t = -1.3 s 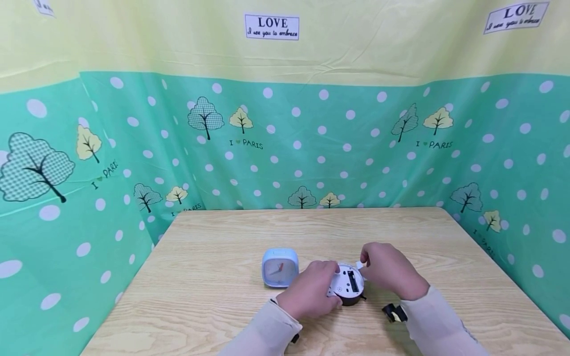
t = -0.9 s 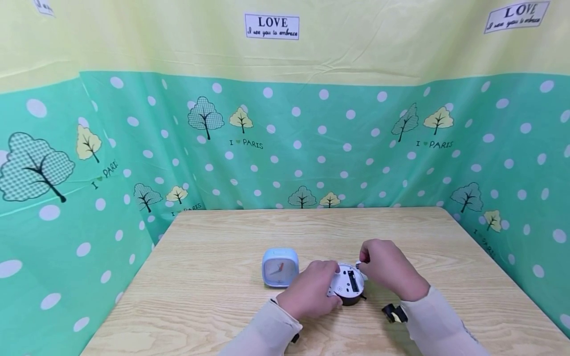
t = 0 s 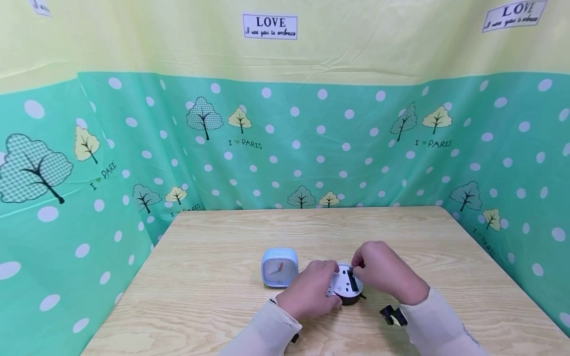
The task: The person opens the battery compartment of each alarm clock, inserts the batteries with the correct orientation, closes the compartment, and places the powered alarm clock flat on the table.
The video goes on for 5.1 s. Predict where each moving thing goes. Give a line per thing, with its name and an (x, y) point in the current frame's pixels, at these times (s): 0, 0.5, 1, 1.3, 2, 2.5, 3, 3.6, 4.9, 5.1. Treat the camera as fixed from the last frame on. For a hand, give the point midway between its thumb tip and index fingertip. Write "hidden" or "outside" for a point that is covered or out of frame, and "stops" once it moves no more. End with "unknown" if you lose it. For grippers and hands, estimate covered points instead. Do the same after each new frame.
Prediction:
right hand: (353, 273) (351, 276) (350, 280) (350, 284) (354, 286) (354, 290) (351, 284) stops

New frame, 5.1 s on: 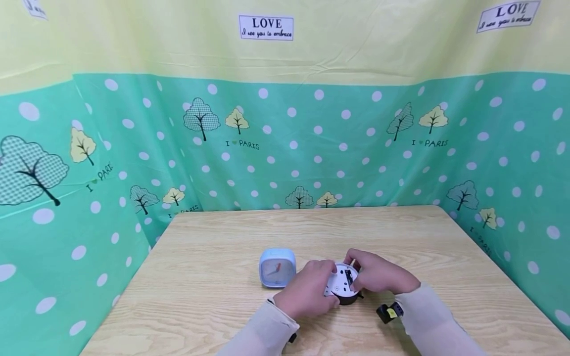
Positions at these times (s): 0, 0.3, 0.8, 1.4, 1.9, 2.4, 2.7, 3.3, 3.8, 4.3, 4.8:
right hand: (347, 282) (348, 282) (346, 276) (348, 269) (357, 270) (360, 274) (358, 274) (358, 276) (358, 277) (361, 275) (363, 273)

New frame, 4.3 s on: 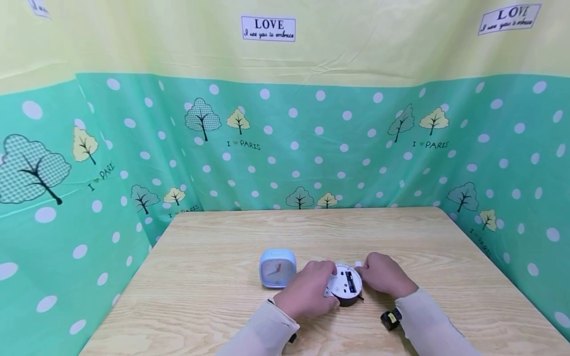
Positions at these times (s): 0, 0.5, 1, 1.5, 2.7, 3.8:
white battery cover: (359, 265) (362, 266) (363, 268) (362, 267) (355, 273) (353, 279)

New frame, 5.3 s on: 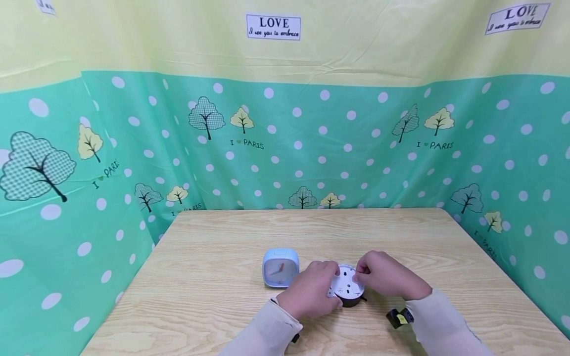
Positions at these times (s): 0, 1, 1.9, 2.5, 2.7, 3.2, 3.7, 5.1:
left hand: (338, 292) (338, 293) (337, 292) (338, 292) (337, 292) (338, 292) (338, 292) (322, 284)
right hand: (354, 284) (355, 280) (352, 280) (352, 280) (352, 280) (353, 280) (353, 279) (354, 268)

